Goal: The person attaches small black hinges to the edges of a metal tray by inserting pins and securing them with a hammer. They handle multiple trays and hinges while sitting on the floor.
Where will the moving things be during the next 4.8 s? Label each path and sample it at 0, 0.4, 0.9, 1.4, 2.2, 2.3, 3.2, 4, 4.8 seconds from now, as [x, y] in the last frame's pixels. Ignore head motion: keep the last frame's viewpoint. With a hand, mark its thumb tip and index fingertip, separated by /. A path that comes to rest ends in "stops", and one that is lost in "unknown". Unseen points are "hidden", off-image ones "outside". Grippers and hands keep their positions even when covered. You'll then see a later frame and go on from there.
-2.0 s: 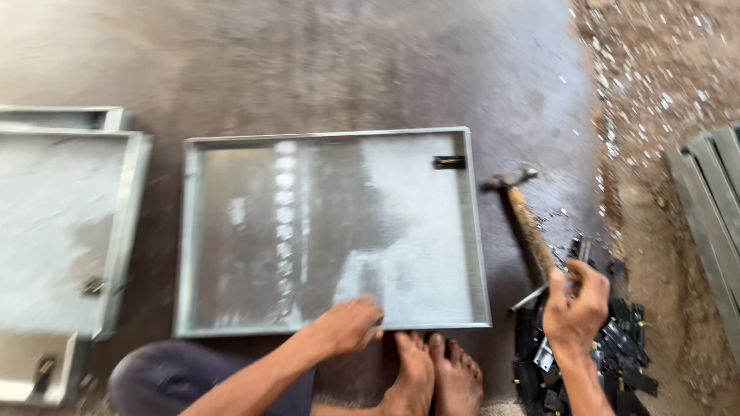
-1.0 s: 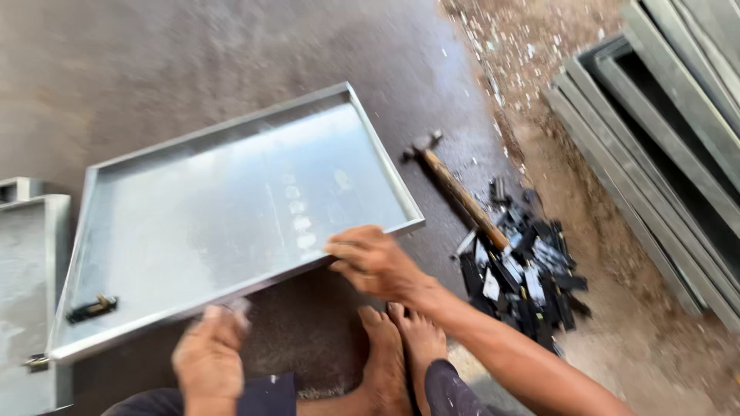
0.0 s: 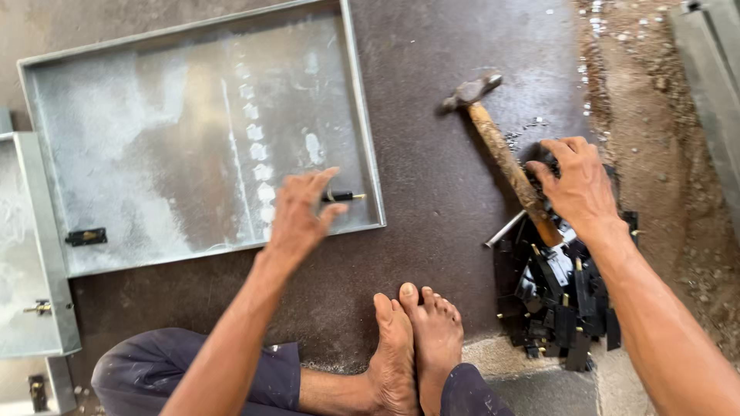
hammer with wooden handle: [506, 162] [506, 162] [506, 162] [506, 162] [506, 162] [514, 147] [458, 212] [584, 247] [505, 251]
black hinge with brass pin: [341, 196] [336, 176] [329, 175] [337, 173] [356, 166] [359, 167] [347, 170] [365, 172] [365, 172]
thin metal rod punch: [505, 229] [505, 229] [505, 229] [505, 229] [505, 229] [505, 229] [505, 229] hidden [387, 152]
grey metal hand punch: [332, 207] [324, 186] [332, 195] [333, 192] [356, 185] [356, 183] hidden [442, 162] hidden
left hand: [339, 208]/[332, 174] [344, 197]/[342, 170] [353, 197]/[350, 177] [352, 193]/[351, 181] [376, 179]/[371, 174] [382, 181]/[370, 178] [375, 176]/[368, 173] [444, 176]/[454, 163] [395, 161]/[398, 146]
right hand: [536, 166]/[544, 147] [529, 171]/[523, 165] [453, 171]/[452, 165] [379, 195]/[392, 189] [455, 170]/[476, 154] [491, 171]/[524, 151] [436, 235]/[445, 245] [557, 285]/[542, 310] [503, 291]/[504, 317]

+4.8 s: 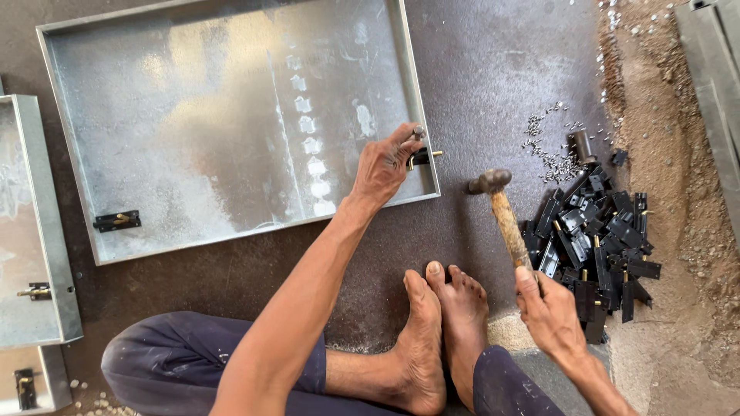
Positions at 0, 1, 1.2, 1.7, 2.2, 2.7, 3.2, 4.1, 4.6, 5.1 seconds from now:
hammer with wooden handle: [512, 237] [551, 249] [541, 276] [527, 269] [498, 249] [701, 230] [715, 244] [539, 261] stops
short thick metal cylinder: [582, 146] [582, 146] [559, 141] [510, 101] [414, 139] [421, 149] [424, 139] [493, 280] stops
thin metal rod punch: [413, 138] [445, 162] [503, 298] stops
grey metal hand punch: hidden hidden hidden hidden hidden hidden hidden hidden [359, 215] [373, 195]
left hand: [417, 147]/[420, 132] [451, 164]/[441, 152] [568, 145]/[530, 150] [507, 108]/[515, 94] [416, 148]/[421, 131] [415, 156]/[421, 138] [414, 147]/[421, 127] [406, 216]/[382, 156] [385, 219]/[363, 206] [392, 195]/[380, 190]
right hand: [521, 275]/[520, 300] [551, 287]/[547, 309] [543, 312]/[537, 335] [534, 310]/[532, 329] [508, 280]/[508, 314] [615, 265]/[583, 272] [573, 229]/[548, 233] [534, 163]/[540, 148] [513, 200]/[517, 198] [463, 214]/[477, 187]

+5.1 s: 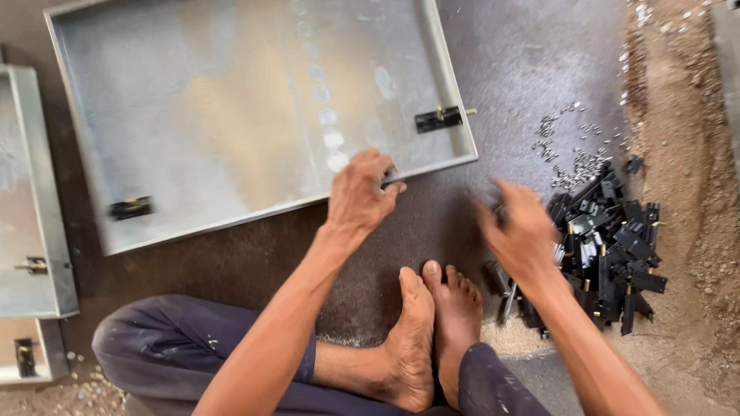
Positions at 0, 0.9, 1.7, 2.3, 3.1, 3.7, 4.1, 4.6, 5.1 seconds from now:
metal tray with white spotted marks: [260, 102] [264, 117] [267, 120] [242, 115] [235, 105] [230, 100] [229, 97] [204, 87] [204, 87]
hammer with wooden handle: [559, 256] [559, 256] [534, 255] [483, 213] [469, 200] [476, 203] [458, 195] [457, 198] [490, 178]
grey metal hand punch: [387, 179] [390, 197] [385, 195] hidden hidden hidden hidden hidden hidden
left hand: [407, 181]/[396, 174] [412, 198]/[399, 188] [403, 191]/[394, 182] [403, 192]/[396, 185] [404, 193]/[400, 184] [403, 192]/[401, 181] [404, 192]/[402, 180] [414, 118]/[398, 110] [402, 119]/[398, 112]
right hand: [478, 206]/[495, 178] [520, 173]/[526, 168] [525, 266]/[553, 248] [496, 254]/[498, 268] [482, 244]/[484, 268] [486, 244]/[489, 268] [476, 238]/[484, 261] [476, 237]/[480, 261] [494, 230]/[487, 244]

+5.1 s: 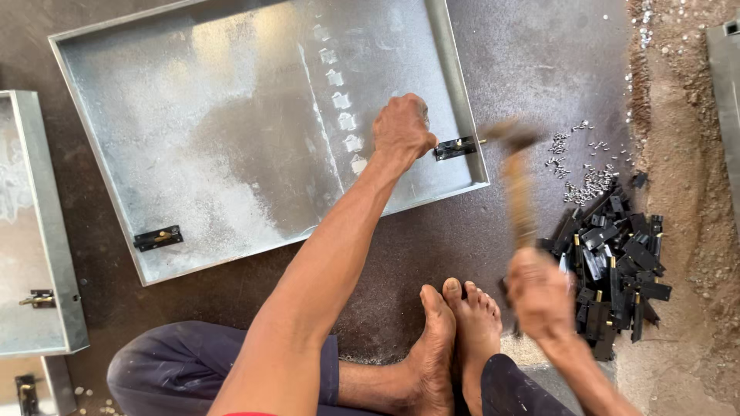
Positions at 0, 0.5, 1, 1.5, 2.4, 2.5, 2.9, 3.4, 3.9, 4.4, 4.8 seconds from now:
metal tray with white spotted marks: [268, 125] [268, 125] [268, 125] [274, 130] [274, 189] [292, 185] [309, 190] [241, 194] stops
hammer with wooden handle: [521, 208] [654, 197] [531, 253] [540, 242] [551, 282] stops
black hinge with brass pin: hidden hidden hidden hidden hidden hidden hidden hidden [450, 193] [396, 167] hidden
left hand: [422, 141]/[419, 135] [427, 143]/[424, 136] [444, 142]/[423, 132] [369, 215]/[352, 205] [206, 324]/[195, 242] [230, 283]/[234, 256] [386, 280]/[358, 274] [453, 286]/[437, 291] [469, 215]/[462, 190] [390, 196]/[411, 186] [292, 285]/[295, 284]
right hand: [521, 256]/[511, 268] [576, 265]/[550, 267] [542, 290]/[544, 292] [545, 278]/[557, 274] [388, 253]/[382, 242] [374, 262]/[362, 254] [572, 247]/[576, 228] [570, 245]/[580, 253] [549, 234]/[553, 232] [473, 215]/[492, 177] [416, 269]/[414, 251]

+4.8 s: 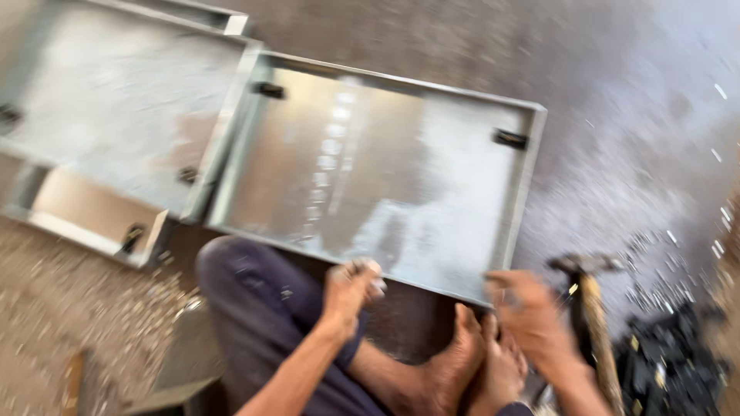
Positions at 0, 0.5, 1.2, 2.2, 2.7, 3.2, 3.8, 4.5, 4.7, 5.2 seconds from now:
metal tray with white spotted marks: [376, 181] [389, 236] [80, 174] hidden hidden hidden hidden hidden hidden hidden
plain metal tray: hidden hidden hidden hidden outside [472, 166] [344, 199] [328, 195] stops
black hinge with brass pin: hidden hidden hidden hidden hidden hidden hidden [538, 324] [478, 210] [458, 174]
grey metal hand punch: hidden hidden hidden hidden hidden hidden [368, 296] [404, 230] [414, 212] [438, 167]
left hand: [380, 262]/[379, 265] [351, 302]/[359, 297] [99, 188]/[110, 190] outside outside [380, 259]/[391, 220] [383, 310]/[366, 296] [540, 335]/[540, 322] [470, 227]/[470, 204] [450, 177]/[453, 168]

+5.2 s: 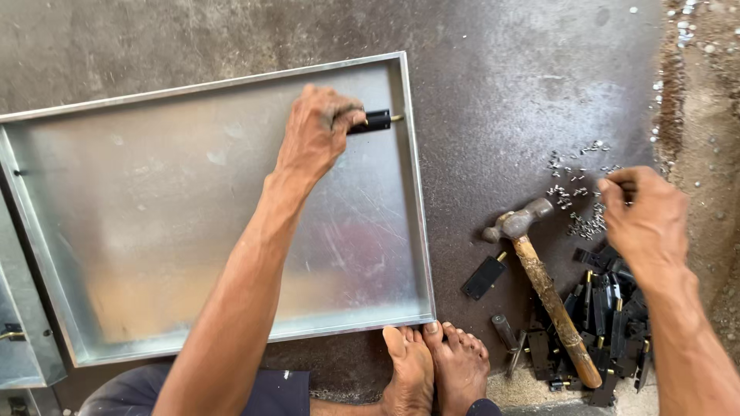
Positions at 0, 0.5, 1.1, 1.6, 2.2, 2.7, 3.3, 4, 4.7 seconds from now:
hammer with wooden handle: [548, 297] [548, 297] [548, 297] [533, 289] [488, 186] [453, 149] [672, 196] [614, 212] [543, 224]
black hinge with brass pin: [370, 121] [383, 100] [386, 90] [400, 104] [385, 112] [384, 113] [411, 116] stops
thin metal rod punch: [517, 354] [517, 354] [517, 354] [517, 354] [517, 354] [517, 354] hidden hidden [418, 59]
grey metal hand punch: [343, 117] [359, 110] [355, 117] [363, 122] hidden hidden hidden hidden hidden
left hand: [364, 122]/[363, 108] [380, 112]/[382, 97] [386, 116]/[383, 97] [398, 120]/[393, 104] [393, 119]/[388, 109] [390, 121]/[386, 114] [499, 351]/[518, 341] [523, 377]/[510, 369] [422, 69]/[428, 54]
right hand: [601, 181]/[609, 177] [457, 111]/[453, 104] [408, 118]/[424, 122] [510, 289]/[549, 270] [499, 224]/[499, 240] [470, 187]/[485, 217] [659, 249]/[626, 270] [611, 253]/[594, 281] [554, 264]/[553, 294]

